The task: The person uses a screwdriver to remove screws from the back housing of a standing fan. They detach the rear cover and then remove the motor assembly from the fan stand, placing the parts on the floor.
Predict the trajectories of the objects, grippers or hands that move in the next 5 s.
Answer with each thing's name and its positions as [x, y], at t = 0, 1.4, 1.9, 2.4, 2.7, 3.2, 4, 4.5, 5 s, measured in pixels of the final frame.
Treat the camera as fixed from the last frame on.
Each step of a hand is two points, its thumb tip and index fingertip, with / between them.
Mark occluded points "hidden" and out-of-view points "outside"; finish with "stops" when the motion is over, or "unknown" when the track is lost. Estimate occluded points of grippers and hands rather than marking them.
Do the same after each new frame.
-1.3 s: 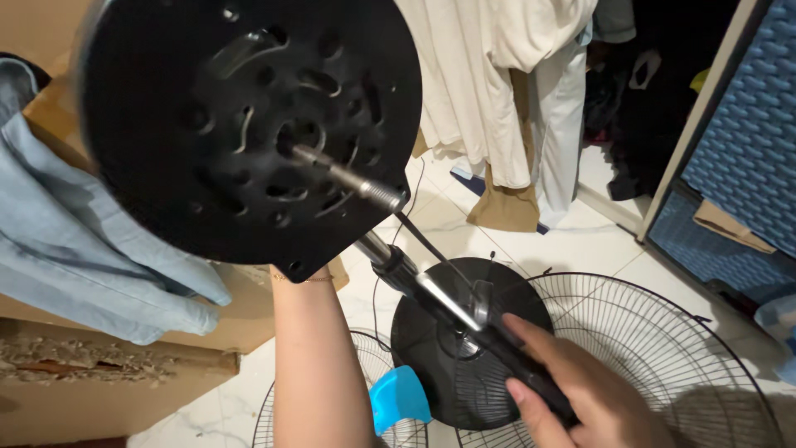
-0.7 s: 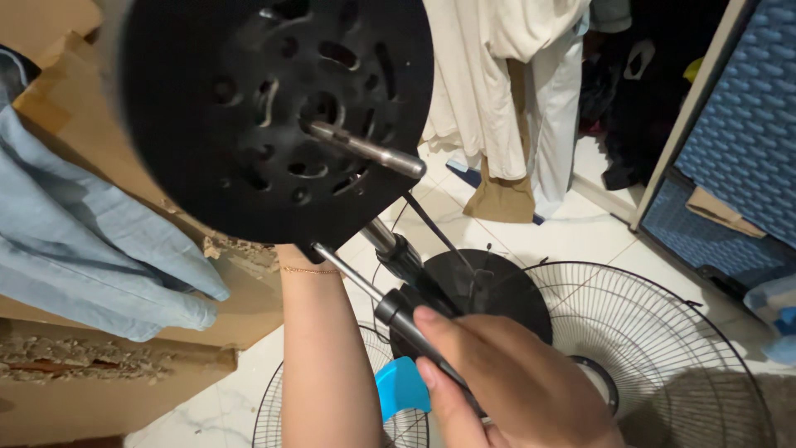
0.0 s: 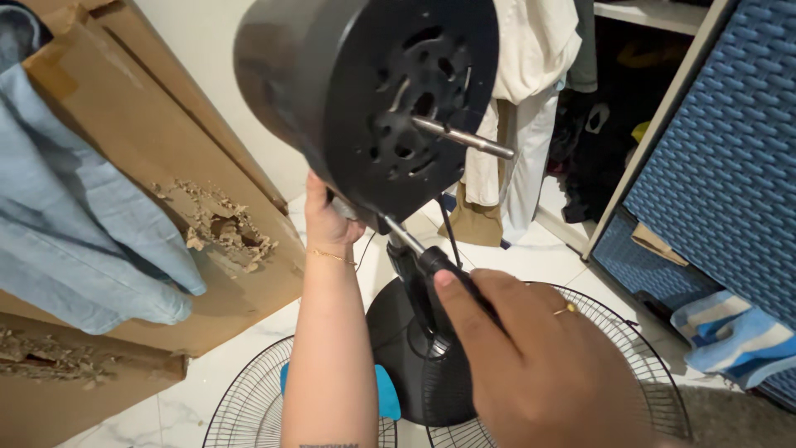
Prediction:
black-handled screwdriver: [435, 261] [392, 263] [448, 236] [450, 255] [449, 243] [408, 283] [400, 278] [440, 271] [443, 288]
black dome-shaped motor housing: [284, 75] [283, 75] [289, 74] [286, 79] [286, 71] [315, 102] [320, 109] stops
round black vented motor cover: [410, 100] [408, 88] [420, 84] [425, 98] [425, 95] [419, 155] [430, 147] [437, 144] [437, 142]
left hand: [310, 166]/[345, 147] [301, 170]/[332, 140] [308, 173]/[320, 136] [308, 176]/[316, 138] [303, 171]/[314, 135] [312, 186]/[334, 171] [314, 187]/[334, 160] stops
right hand: [472, 330]/[451, 280] [439, 306]/[405, 261] [483, 285]/[483, 238] [471, 278]/[486, 284] [469, 286]/[493, 253] [436, 307]/[448, 290] [427, 327]/[446, 283] [456, 289]/[456, 259] [463, 314]/[461, 339]

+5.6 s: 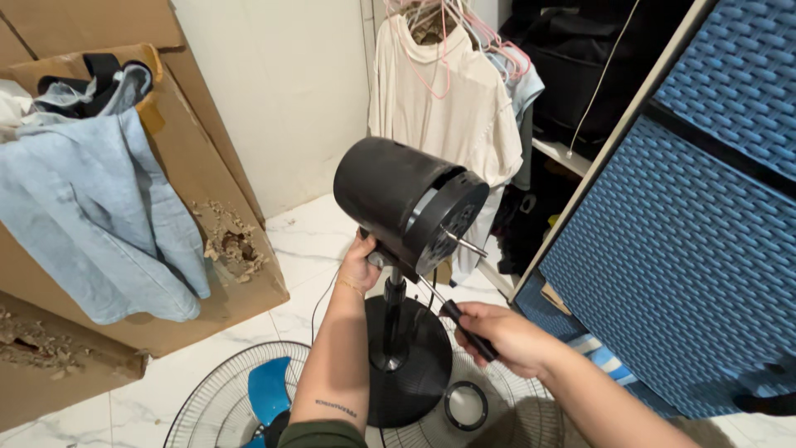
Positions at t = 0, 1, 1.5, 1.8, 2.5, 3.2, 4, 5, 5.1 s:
black-handled screwdriver: [454, 314] [452, 308] [452, 318] [452, 309] [457, 307] [465, 307] [503, 314] [466, 281] [468, 282]
black dome-shaped motor housing: [383, 189] [379, 189] [381, 190] [381, 191] [379, 190] [378, 185] [376, 181] stops
round black vented motor cover: [448, 224] [445, 225] [442, 227] [441, 227] [441, 227] [436, 232] [430, 231] stops
left hand: [373, 237]/[378, 218] [370, 240]/[375, 219] [371, 239]/[376, 218] [370, 240]/[375, 218] [371, 239]/[376, 218] [364, 234]/[368, 216] [351, 253]/[352, 238] [359, 162]/[332, 171] [358, 163]/[331, 173]
right hand: [456, 316]/[451, 326] [460, 322]/[461, 327] [463, 318]/[451, 329] [457, 326]/[463, 318] [464, 326]/[464, 301] [467, 324]/[468, 315] [509, 316]/[493, 319] [472, 294]/[467, 285] [475, 292]/[469, 285]

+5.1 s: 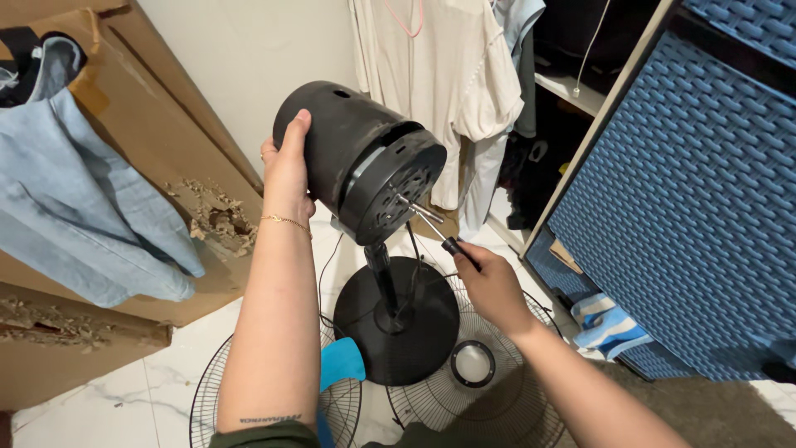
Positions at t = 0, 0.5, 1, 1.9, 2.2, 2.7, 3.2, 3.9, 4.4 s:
black-handled screwdriver: [449, 244] [453, 242] [441, 239] [441, 228] [440, 227] [444, 245] [443, 232] [446, 237] [445, 225]
right hand: [456, 256]/[452, 247] [463, 253]/[458, 243] [445, 255]/[449, 232] [456, 230]/[448, 242] [453, 239]/[453, 238] [446, 236]/[437, 245] [453, 233]/[452, 230] [445, 232]/[441, 232] [451, 228]/[458, 219]

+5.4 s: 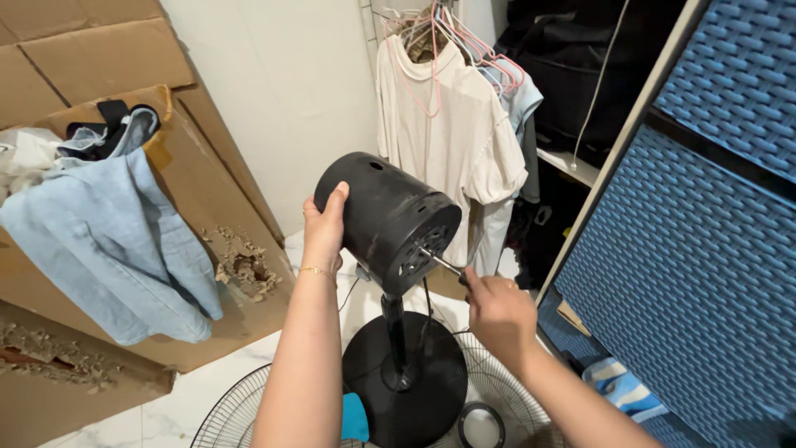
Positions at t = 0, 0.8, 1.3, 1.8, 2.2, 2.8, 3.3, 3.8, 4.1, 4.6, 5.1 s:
black-handled screwdriver: [460, 276] [464, 280] [459, 278] [449, 292] [449, 287] [451, 286] [455, 289] [453, 287] [444, 282] [448, 281] [451, 285]
black dome-shaped motor housing: [371, 202] [367, 201] [367, 198] [347, 199] [347, 199] [347, 199] [347, 199] [347, 199] [347, 199] hidden hidden
round black vented motor cover: [418, 245] [418, 247] [417, 245] [404, 248] [405, 244] [407, 243] [407, 242] [409, 239] [407, 247] [407, 247] [398, 241]
left hand: [342, 184]/[328, 188] [344, 184]/[331, 188] [346, 180]/[329, 187] [393, 298]/[348, 280] [389, 288]/[368, 272] [387, 285]/[370, 268] [385, 283]/[369, 266] [381, 285]/[368, 265] [320, 196]/[335, 197] [325, 262]/[329, 231] [374, 281]/[357, 263]
right hand: [467, 290]/[465, 277] [472, 298]/[477, 275] [464, 297]/[467, 280] [455, 310]/[459, 300] [457, 296]/[452, 292] [461, 295]/[456, 290] [458, 302]/[459, 288] [458, 300]/[458, 287] [449, 297]/[446, 290] [453, 291]/[450, 282] [451, 299]/[459, 277]

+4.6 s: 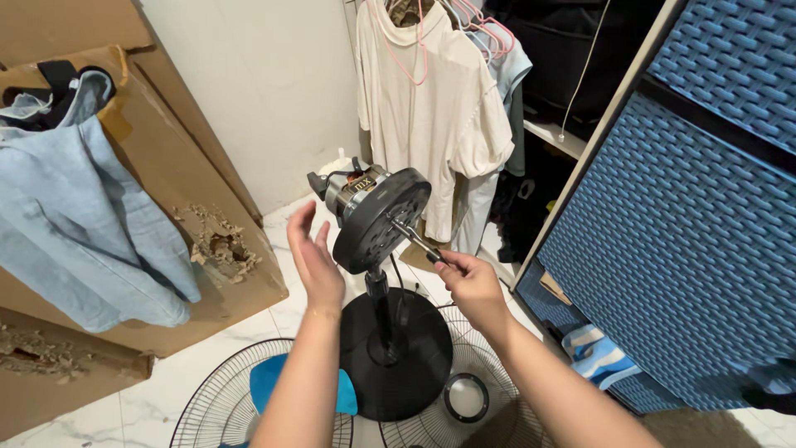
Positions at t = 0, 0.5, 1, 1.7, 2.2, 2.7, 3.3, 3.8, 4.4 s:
black-handled screwdriver: [433, 255] [437, 260] [440, 270] [458, 231] [458, 232] [468, 229] [470, 230] [490, 244] [460, 244]
round black vented motor cover: [384, 220] [381, 215] [382, 216] [388, 217] [390, 223] [398, 231] [396, 230] [389, 230] [385, 229]
left hand: [302, 239]/[306, 206] [356, 258]/[337, 240] [358, 260]/[339, 243] [360, 263]/[343, 244] [364, 271]/[347, 250] [377, 285]/[361, 268] [376, 285]/[359, 268] [356, 274]/[343, 257] [347, 268]/[342, 250]
right hand: [438, 265]/[434, 256] [437, 273]/[444, 251] [442, 285]/[446, 263] [426, 243]/[438, 237] [431, 240]/[441, 239] [435, 240]/[448, 239] [436, 237]/[450, 238] [463, 258]/[467, 252] [450, 247]/[438, 239]

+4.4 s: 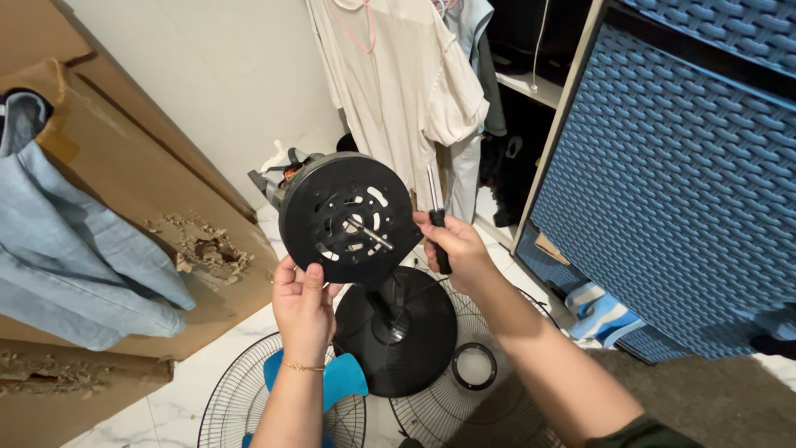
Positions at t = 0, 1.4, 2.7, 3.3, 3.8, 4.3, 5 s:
black-handled screwdriver: [437, 221] [484, 245] [530, 262] [526, 319] [547, 339] [549, 371] [551, 375]
round black vented motor cover: [348, 219] [407, 253] [392, 289] [443, 308] [500, 293] [519, 321] [524, 325]
left hand: [313, 266]/[308, 248] [375, 318]/[359, 288] [408, 375]/[413, 290] [450, 372]/[454, 313] [441, 329]/[440, 320] [442, 376]/[437, 372] [395, 378]/[392, 375]
right hand: [426, 227]/[414, 219] [478, 263]/[465, 253] [518, 290]/[506, 285] [504, 337]/[509, 335] [532, 331]/[534, 339] [536, 356]/[533, 364] [539, 364]/[539, 369]

